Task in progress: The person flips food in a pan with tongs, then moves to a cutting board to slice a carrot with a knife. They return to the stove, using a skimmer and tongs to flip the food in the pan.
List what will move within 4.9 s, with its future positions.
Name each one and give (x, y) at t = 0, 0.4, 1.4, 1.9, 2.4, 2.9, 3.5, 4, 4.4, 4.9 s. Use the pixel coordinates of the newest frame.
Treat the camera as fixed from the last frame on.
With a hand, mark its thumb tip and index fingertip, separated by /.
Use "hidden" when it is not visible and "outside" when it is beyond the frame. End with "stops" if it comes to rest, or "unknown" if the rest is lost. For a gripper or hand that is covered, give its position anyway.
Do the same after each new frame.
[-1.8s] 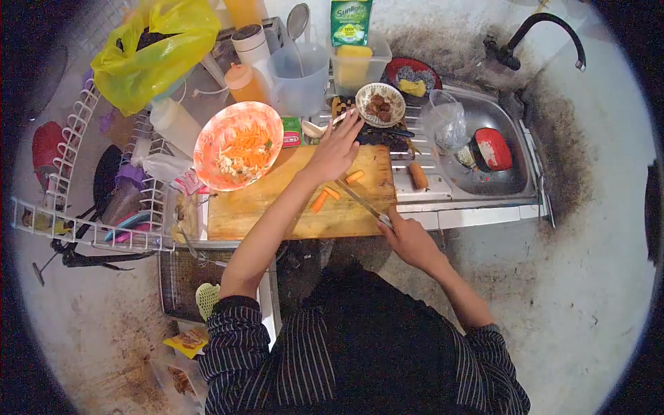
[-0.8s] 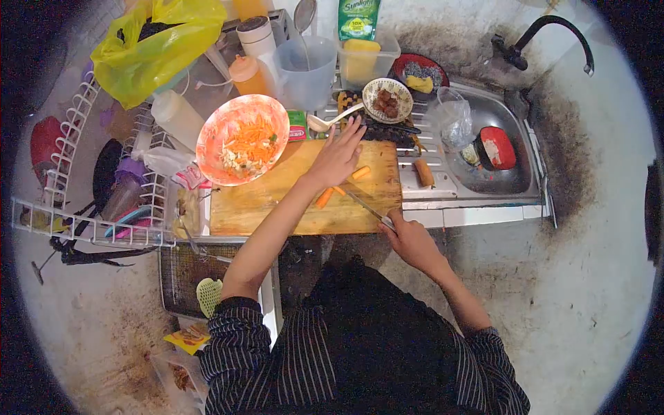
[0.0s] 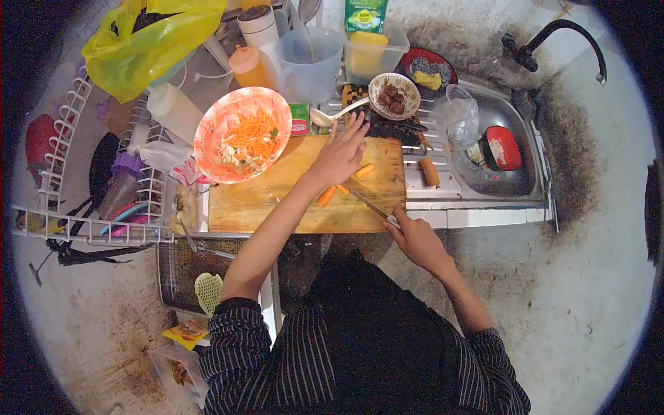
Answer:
kitchen knife: (373, 207) (371, 207) (377, 204) (373, 196) (373, 194) (371, 197) (379, 192) (374, 196) stops
left hand: (362, 145)/(365, 124) (362, 149)/(365, 126) (361, 142)/(364, 119) (347, 146)/(347, 122) (344, 146)/(345, 121) (344, 150)/(346, 125) (345, 123)/(342, 99) (358, 146)/(356, 125) (354, 149)/(357, 131) (355, 149)/(358, 132)
right hand: (388, 225)/(398, 219) (385, 226)/(395, 220) (388, 221)/(396, 214) (389, 211)/(396, 203) (388, 207)/(395, 198) (384, 211)/(398, 203) (396, 212)/(402, 203) (391, 213)/(397, 203) stops

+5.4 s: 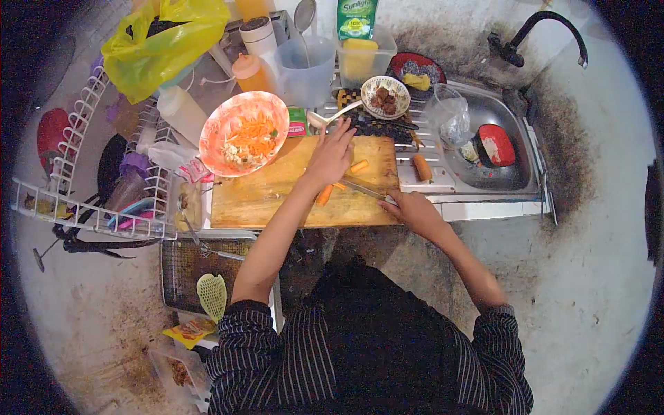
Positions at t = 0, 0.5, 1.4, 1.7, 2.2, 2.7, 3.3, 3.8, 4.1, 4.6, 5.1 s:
kitchen knife: (367, 191) (367, 192) (417, 177) (414, 183) (409, 167) (364, 120) (323, 86) (363, 121) (345, 103) (340, 98) (430, 157)
thin carrot piece: (338, 186) (338, 186) (338, 186) (341, 180) (346, 165) (341, 173) (336, 177) (343, 168) (321, 148) hidden hidden
short carrot piece: (359, 166) (359, 166) (359, 166) (359, 166) (359, 166) (359, 166) (359, 166) (359, 166) (359, 166) (359, 166) (344, 158)
left hand: (348, 147)/(353, 130) (353, 147)/(354, 128) (350, 177)/(349, 168) (335, 183)/(337, 175) (341, 170)/(338, 166) (332, 172)/(332, 167) (317, 178)/(319, 154) (333, 170)/(334, 162) (316, 156)/(315, 154) (297, 149)/(292, 134) (347, 163)/(343, 156)
right hand: (382, 205)/(392, 199) (382, 206)/(391, 200) (431, 208)/(439, 206) (429, 213)/(434, 214) (410, 204)/(416, 196) (348, 178)/(363, 158) (317, 129)/(326, 117) (358, 157)/(362, 157) (337, 145)/(341, 142) (352, 129)/(350, 134) (436, 184)/(428, 193)

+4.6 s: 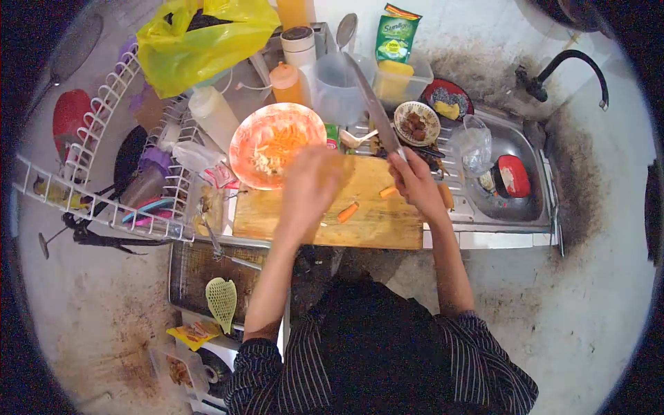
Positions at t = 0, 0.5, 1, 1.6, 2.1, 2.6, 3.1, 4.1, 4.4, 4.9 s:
kitchen knife: (383, 124) (458, 190) (452, 209) (403, 217) (401, 217) (398, 214) (398, 213) (395, 217) (404, 212) (399, 214)
short carrot piece: (388, 191) (374, 181) (386, 191) (383, 195) stops
left hand: (336, 171)/(332, 155) (378, 187)/(374, 180) (380, 204)/(386, 184) (407, 160)/(416, 146) (418, 161)/(424, 144) (417, 163)/(425, 145) (413, 166)/(422, 142) (404, 163)/(411, 136) (412, 156)/(419, 128) (404, 159)/(409, 133)
right hand: (392, 157)/(388, 161) (461, 216)/(453, 223) (455, 240)/(447, 247) (413, 245)/(417, 240) (410, 242)/(415, 238) (408, 239)/(412, 236) (407, 237)/(413, 236) (403, 244)/(411, 240) (413, 237)/(421, 231) (408, 238)/(416, 231)

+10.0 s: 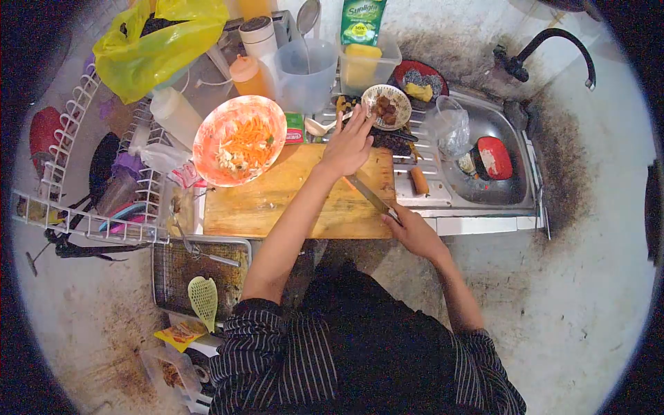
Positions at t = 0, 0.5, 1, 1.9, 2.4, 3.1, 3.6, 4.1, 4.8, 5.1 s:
kitchen knife: (371, 196) (367, 200) (360, 199) (393, 208) (371, 209) (369, 212) (369, 206) (360, 215) (358, 209) (357, 216)
short carrot piece: (350, 181) (344, 186) (341, 188) (355, 183) (334, 198) stops
left hand: (369, 137)/(372, 114) (346, 195)/(335, 184) (335, 186)/(328, 181) (348, 197)/(344, 178) (366, 152)/(373, 138) (378, 157)/(391, 143) (373, 138)/(380, 120) (373, 158)/(380, 141) (332, 148)/(337, 136) (361, 154)/(372, 144)
right hand: (384, 217)/(387, 206) (379, 225)/(381, 214) (373, 224)/(374, 225) (398, 239)/(399, 243) (382, 236)/(389, 226) (378, 237)/(388, 232) (381, 232)/(389, 223) (369, 241)/(379, 237) stops

